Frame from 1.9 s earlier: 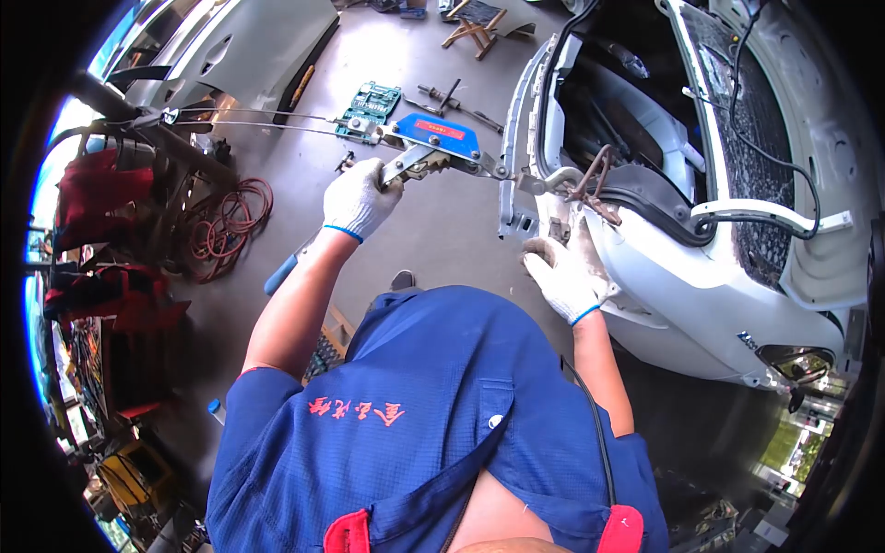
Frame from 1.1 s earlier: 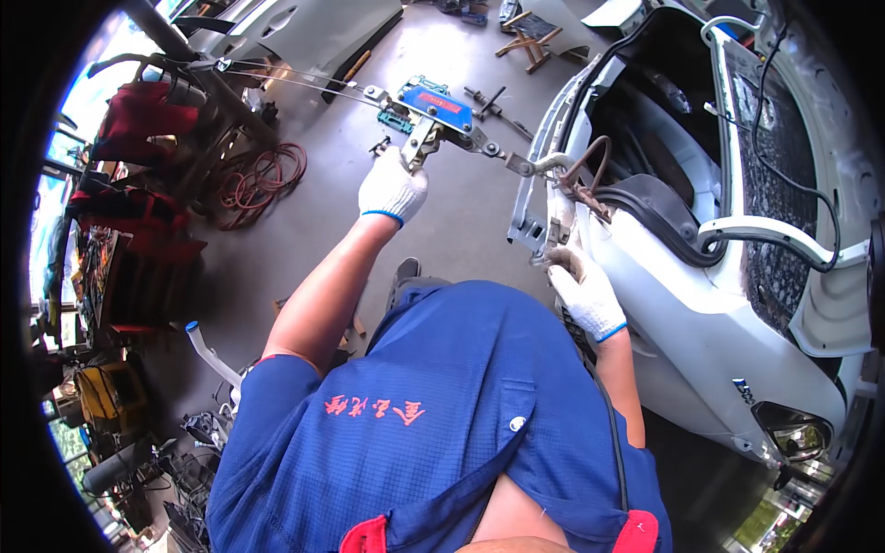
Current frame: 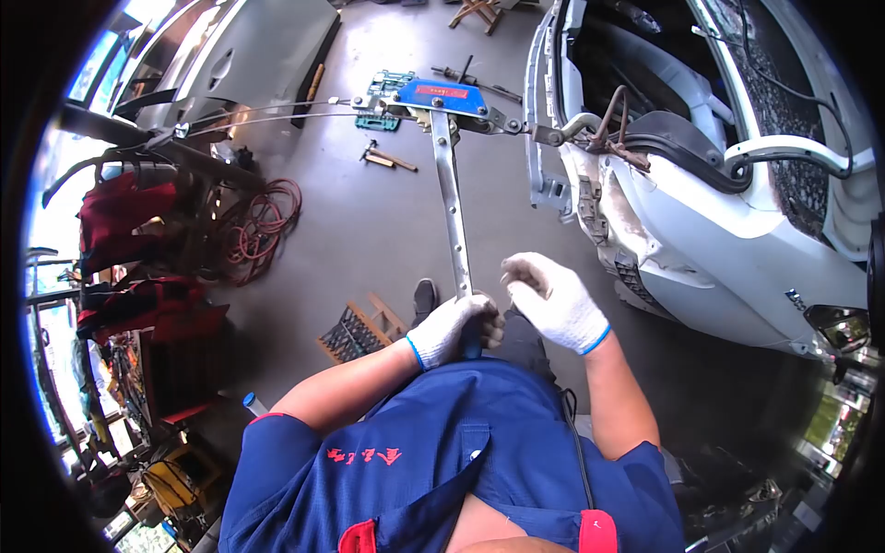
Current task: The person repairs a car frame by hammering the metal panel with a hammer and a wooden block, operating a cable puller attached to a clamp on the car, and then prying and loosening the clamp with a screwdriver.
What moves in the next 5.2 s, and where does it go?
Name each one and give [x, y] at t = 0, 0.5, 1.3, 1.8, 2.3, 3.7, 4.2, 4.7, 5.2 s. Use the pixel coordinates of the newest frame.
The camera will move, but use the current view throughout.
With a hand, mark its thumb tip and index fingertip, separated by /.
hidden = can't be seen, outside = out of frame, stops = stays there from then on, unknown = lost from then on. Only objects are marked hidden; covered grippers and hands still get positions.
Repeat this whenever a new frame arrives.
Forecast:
left hand: [485, 299]/[495, 310] [484, 298]/[493, 306] [486, 299]/[489, 310] [506, 294]/[507, 308] [455, 302]/[455, 314] [396, 191]/[376, 177] [411, 152]/[390, 155] [432, 160]/[409, 152] [479, 248]/[466, 240]
right hand: [515, 287]/[510, 273] [486, 138]/[490, 116] [494, 132]/[507, 124] [488, 136]/[502, 124] [488, 136]/[505, 126] [489, 138]/[495, 124] [493, 138]/[499, 127] stops

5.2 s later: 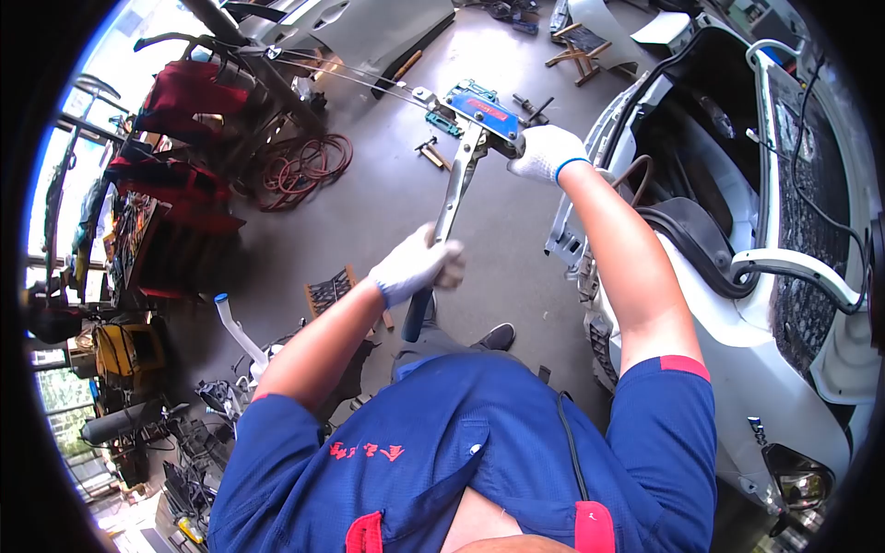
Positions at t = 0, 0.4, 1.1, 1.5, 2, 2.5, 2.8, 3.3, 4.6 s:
left hand: [457, 246]/[453, 238] [457, 300]/[456, 305] [422, 287]/[415, 294] [393, 261]/[392, 255] [457, 160]/[438, 155] [455, 157]/[445, 149] [467, 164]/[454, 158] [525, 235]/[518, 231] [388, 250]/[383, 255]

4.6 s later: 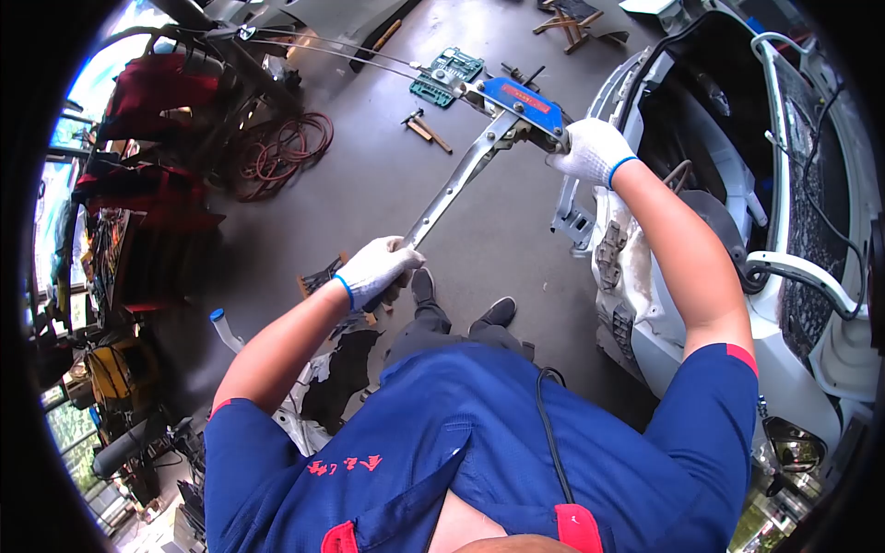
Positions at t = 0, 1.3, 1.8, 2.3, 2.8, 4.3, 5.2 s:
blue ratchet cable puller: [517, 111] [517, 109] [518, 111] [521, 113] [523, 114] [527, 113] [533, 120]
left hand: [424, 260]/[416, 265] [478, 131]/[460, 118] [492, 155]/[471, 148] [496, 157]/[473, 160] [532, 202]/[500, 196] [509, 293]/[505, 307] [530, 297]/[527, 310]

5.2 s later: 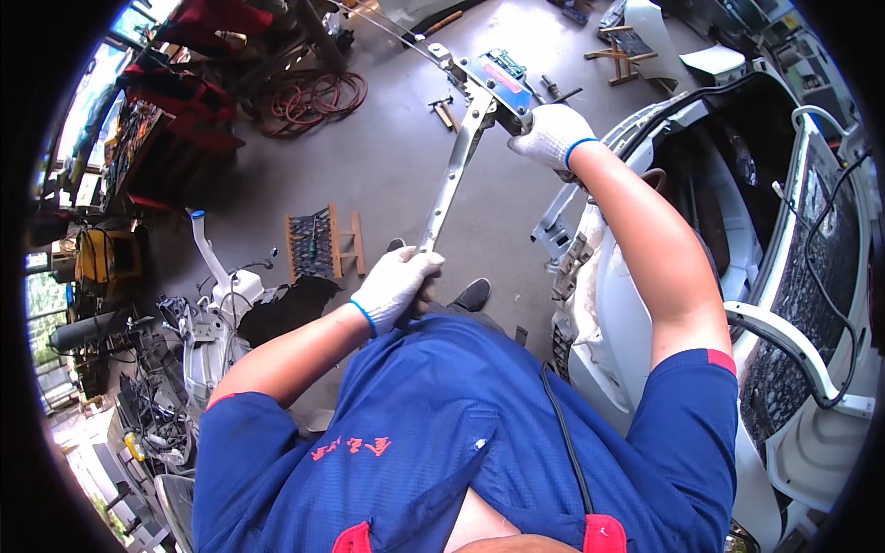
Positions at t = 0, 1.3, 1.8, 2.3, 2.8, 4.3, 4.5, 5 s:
left hand: [439, 255]/[434, 270] [427, 102]/[417, 94] [449, 107]/[431, 90] [446, 99]/[445, 85] [459, 130]/[448, 123] [493, 231]/[497, 233] [417, 197]/[414, 194] [459, 132]/[447, 120]

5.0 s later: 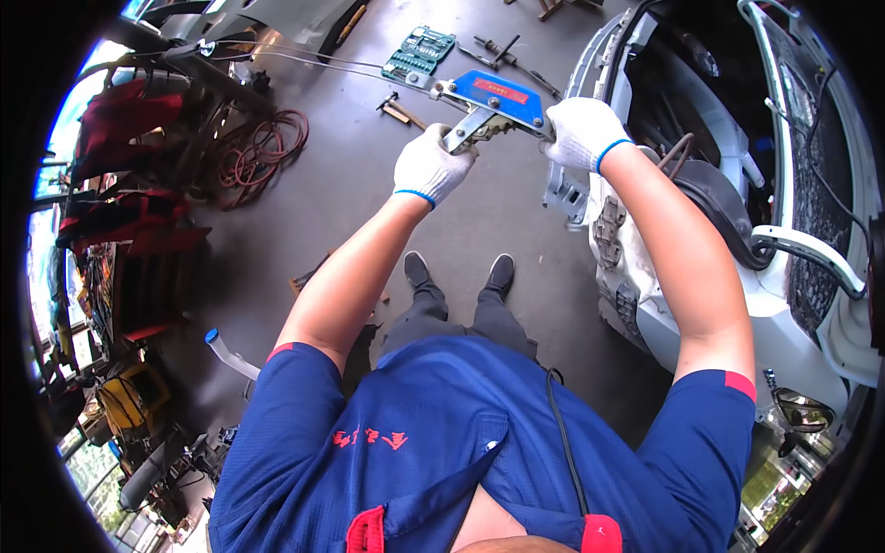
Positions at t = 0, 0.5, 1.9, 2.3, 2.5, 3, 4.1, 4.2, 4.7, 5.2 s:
blue ratchet cable puller: [492, 106] [485, 110] [480, 148] [479, 168] [462, 126] [457, 205] [419, 135] [388, 139] [298, 177] [285, 150]
left hand: [473, 148]/[450, 136] [463, 154]/[455, 136] [475, 200]/[465, 184] [641, 150]/[653, 131] [647, 192]/[665, 164] [641, 171]/[652, 163] [438, 121]/[435, 111] [382, 131]/[379, 124] [268, 139]/[267, 141] [249, 130]/[251, 132]
right hand: [552, 141]/[558, 133] [552, 152]/[559, 141] [561, 191]/[572, 195] [593, 153]/[592, 153] [582, 152]/[582, 146] [570, 158]/[585, 160] [477, 137]/[481, 131] [473, 151]/[475, 151] [496, 193]/[500, 198] [409, 111]/[414, 116]

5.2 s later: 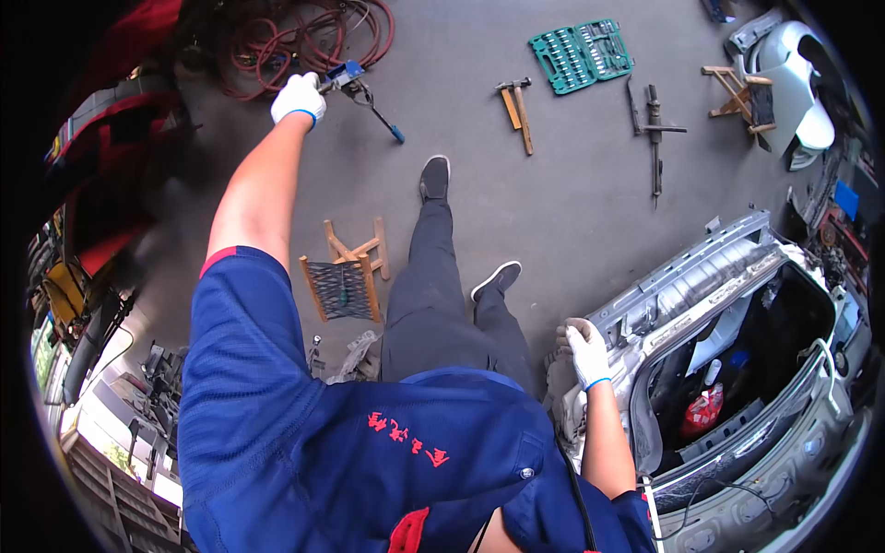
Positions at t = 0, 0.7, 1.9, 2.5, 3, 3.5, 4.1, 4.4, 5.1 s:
blue ratchet cable puller: [347, 77] [313, 96] stops
left hand: [313, 90]/[314, 85] [414, 216]/[401, 206] [701, 242]/[693, 235] [480, 223]/[464, 206] [648, 210]/[642, 207] [721, 256]/[719, 254] [674, 377]/[670, 374] [629, 365]/[626, 364] [643, 388]/[638, 387]
right hand: [568, 329]/[565, 322] [561, 362]/[561, 354] [619, 496]/[619, 491] [620, 495]/[619, 492] [614, 492]/[619, 490] [612, 500]/[599, 503] [611, 493]/[598, 496] [618, 497]/[609, 500] [606, 496]/[599, 497]

